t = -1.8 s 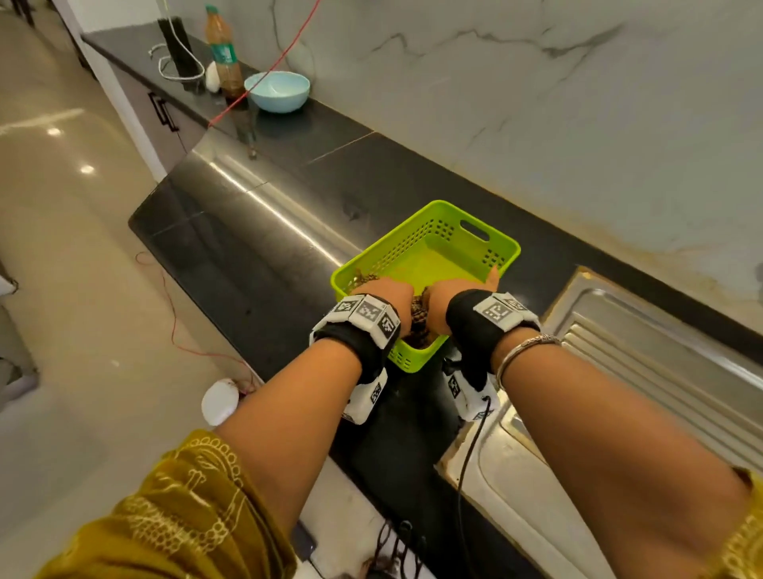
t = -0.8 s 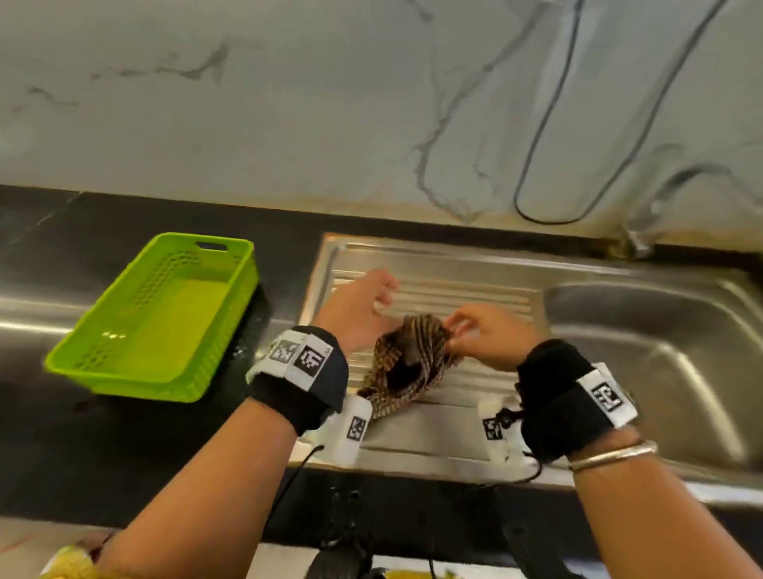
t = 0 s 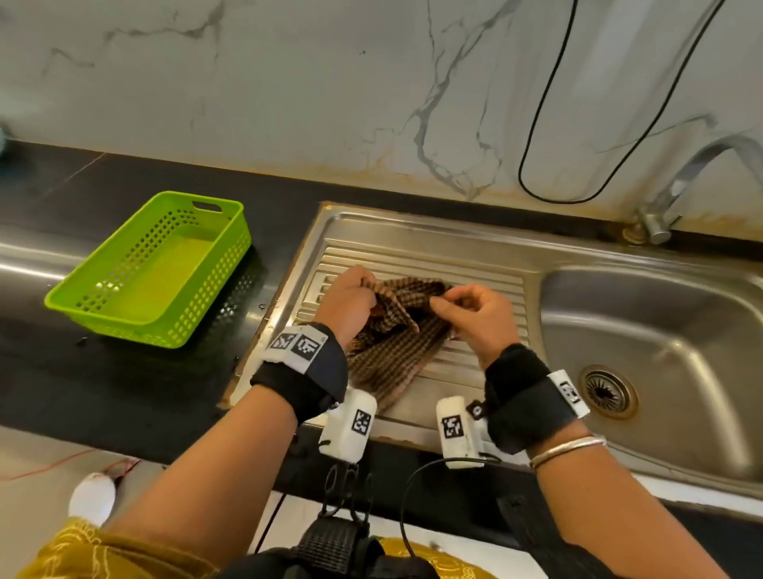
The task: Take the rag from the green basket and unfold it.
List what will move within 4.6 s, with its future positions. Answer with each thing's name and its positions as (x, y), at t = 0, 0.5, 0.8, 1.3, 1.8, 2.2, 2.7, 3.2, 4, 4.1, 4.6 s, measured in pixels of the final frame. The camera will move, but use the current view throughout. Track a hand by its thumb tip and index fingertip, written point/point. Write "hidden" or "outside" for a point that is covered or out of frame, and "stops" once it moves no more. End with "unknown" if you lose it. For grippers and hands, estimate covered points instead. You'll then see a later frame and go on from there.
brown checkered rag: (398, 332) (437, 312) (446, 310) (458, 286) (458, 350) (459, 368) (478, 368) (471, 236) (452, 220) (454, 262) (429, 382)
left hand: (370, 302)/(375, 294) (367, 219)/(353, 212) (340, 202)/(322, 193) (302, 234)/(312, 211) (461, 302)/(472, 286) (466, 285)/(492, 274) (405, 330)/(419, 295) (380, 203)/(379, 169) (355, 188)/(367, 181) (356, 266)/(367, 264) (355, 420)/(356, 409)
right hand: (429, 307)/(443, 300) (514, 282)/(522, 271) (592, 294)/(584, 291) (658, 235)/(642, 228) (477, 272)/(470, 265) (467, 298)/(475, 292) (542, 265)/(535, 269) (624, 219)/(628, 215) (577, 219)/(580, 200) (542, 285)/(540, 279) (503, 415)/(490, 409)

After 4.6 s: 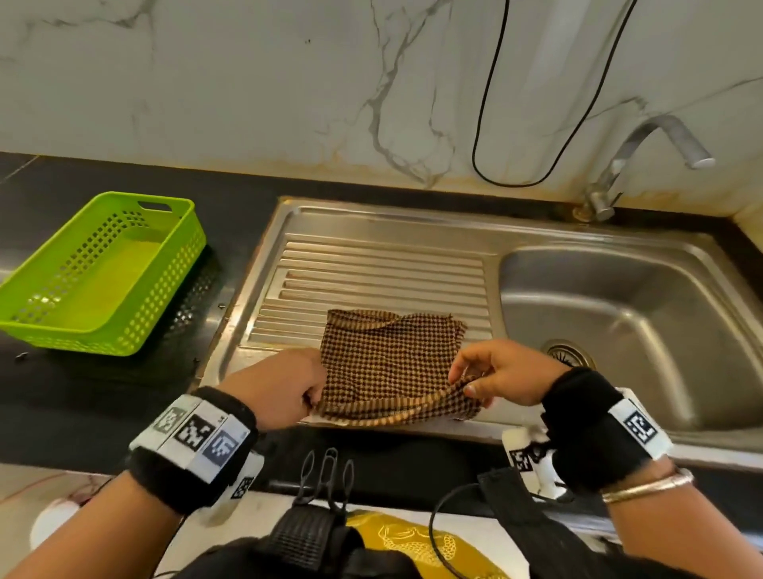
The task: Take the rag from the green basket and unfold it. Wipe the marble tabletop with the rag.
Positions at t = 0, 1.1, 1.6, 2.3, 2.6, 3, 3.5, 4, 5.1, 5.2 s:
brown checkered rag: (391, 365) (395, 340) (408, 326) (384, 303) (377, 268) (382, 297) (391, 313) (469, 358) hidden hidden
left hand: (319, 409)/(319, 398) (360, 377)/(368, 347) (365, 335)/(373, 319) (366, 245)/(386, 257) (368, 266)/(377, 241) (353, 295)/(375, 257) (355, 297)/(371, 258) (456, 328)/(476, 309) unknown
right hand: (464, 390)/(450, 385) (414, 390)/(416, 351) (450, 325)/(434, 309) (396, 336)/(388, 315) (373, 344)/(387, 308) (407, 315)/(443, 239) (407, 289)/(418, 249) (474, 386)/(488, 370) unknown

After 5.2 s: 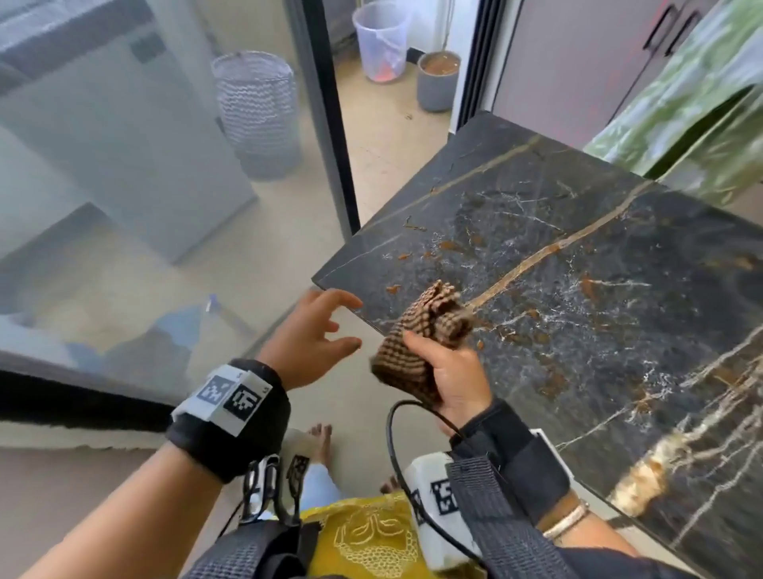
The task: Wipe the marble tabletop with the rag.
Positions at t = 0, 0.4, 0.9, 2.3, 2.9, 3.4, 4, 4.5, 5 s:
brown checkered rag: (422, 337) (325, 292) (342, 263) (361, 270) (405, 270) (449, 241) (472, 216) (399, 193) (403, 220)
left hand: (361, 337)/(366, 302) (331, 277)/(329, 244) (328, 271)/(334, 238) (320, 278)/(340, 252) (341, 251)/(354, 227) (354, 222)/(365, 195) (371, 230)/(382, 205) (366, 219)/(381, 204) (374, 204)/(384, 192)
right hand: (399, 334)/(398, 327) (312, 304)/(321, 279) (316, 305)/(339, 277) (321, 288)/(347, 259) (354, 276)/(395, 262) (403, 252)/(438, 236) (432, 234)/(461, 213) (380, 221)/(386, 195) (347, 244)/(387, 214)

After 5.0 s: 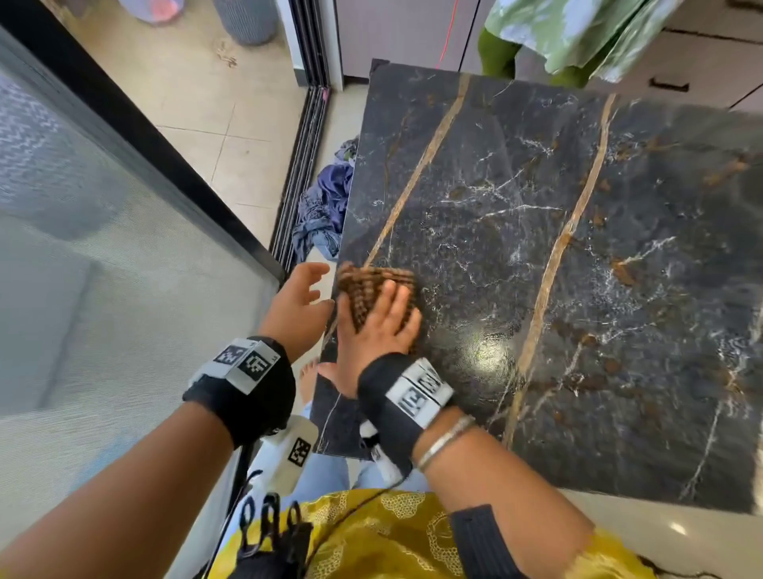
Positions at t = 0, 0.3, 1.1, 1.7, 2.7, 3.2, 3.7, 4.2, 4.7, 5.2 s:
brown checkered rag: (374, 291) (385, 216) (502, 223) (468, 150) (386, 151) (446, 144) (435, 70) (388, 206) (406, 406) (396, 394)
left hand: (330, 300)/(331, 269) (305, 299)/(310, 270) (366, 307)/(351, 238) (363, 305)/(350, 218) (359, 281)/(350, 195) (359, 285)/(355, 200) (355, 278)/(356, 212) (335, 347)/(330, 303) (357, 439)/(365, 388) (321, 472)/(314, 412)
right hand: (319, 366)/(347, 292) (375, 264)/(369, 223) (436, 249)/(488, 217) (420, 187)/(446, 152) (343, 192)/(364, 152) (370, 181)/(424, 141) (408, 112)/(417, 78) (390, 244)/(373, 214) (410, 465)/(387, 419) (394, 452)/(377, 395)

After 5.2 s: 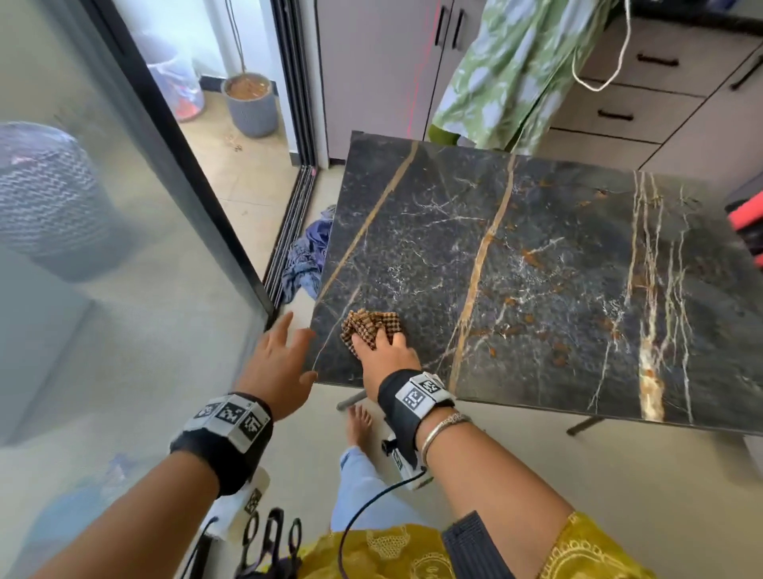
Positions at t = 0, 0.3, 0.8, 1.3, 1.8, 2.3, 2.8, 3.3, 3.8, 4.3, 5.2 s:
brown checkered rag: (371, 330) (344, 243) (357, 140) (429, 164) (397, 355) (588, 357) (458, 339) (483, 286) (546, 295) (417, 276) (449, 247)
left hand: (314, 372)/(310, 331) (305, 343)/(304, 306) (294, 309)/(285, 291) (265, 353)/(279, 319) (339, 424)/(346, 410) (380, 407)/(379, 387) (401, 409)/(390, 364) (400, 412)/(391, 367) (396, 338)/(394, 311) (371, 322)/(385, 276) (393, 319)/(387, 248)
right hand: (370, 371)/(356, 334) (350, 277)/(330, 250) (341, 163)/(346, 147) (410, 188)/(417, 168) (387, 401)/(380, 360) (542, 371)/(569, 353) (452, 379)/(447, 344) (424, 328)/(456, 287) (507, 325)/(524, 298) (385, 328)/(393, 288) (435, 296)/(435, 261)

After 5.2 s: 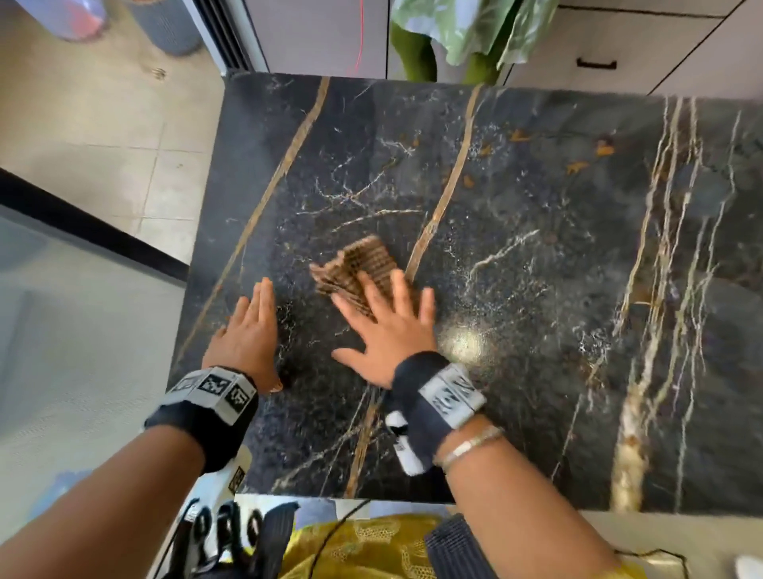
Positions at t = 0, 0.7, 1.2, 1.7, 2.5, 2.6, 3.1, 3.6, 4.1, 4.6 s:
brown checkered rag: (355, 271) (339, 211) (479, 133) (407, 190) (332, 128) (324, 160) (367, 379) (600, 442) (570, 392) (705, 425)
left hand: (281, 381)/(265, 279) (281, 387)/(280, 287) (259, 349)/(271, 299) (276, 336)/(274, 227) (274, 337)/(277, 226) (276, 332)/(277, 225) (270, 335)/(276, 243) (386, 451)/(382, 380) (440, 525)/(423, 449) (428, 549)/(411, 460)
right hand: (332, 353)/(337, 292) (303, 308)/(315, 236) (393, 185)/(442, 143) (380, 254)/(385, 207) (308, 218)/(313, 154) (312, 250)/(312, 190) (344, 470)/(340, 395) (565, 487)/(570, 444) (503, 458)/(519, 393) (635, 454)/(652, 416)

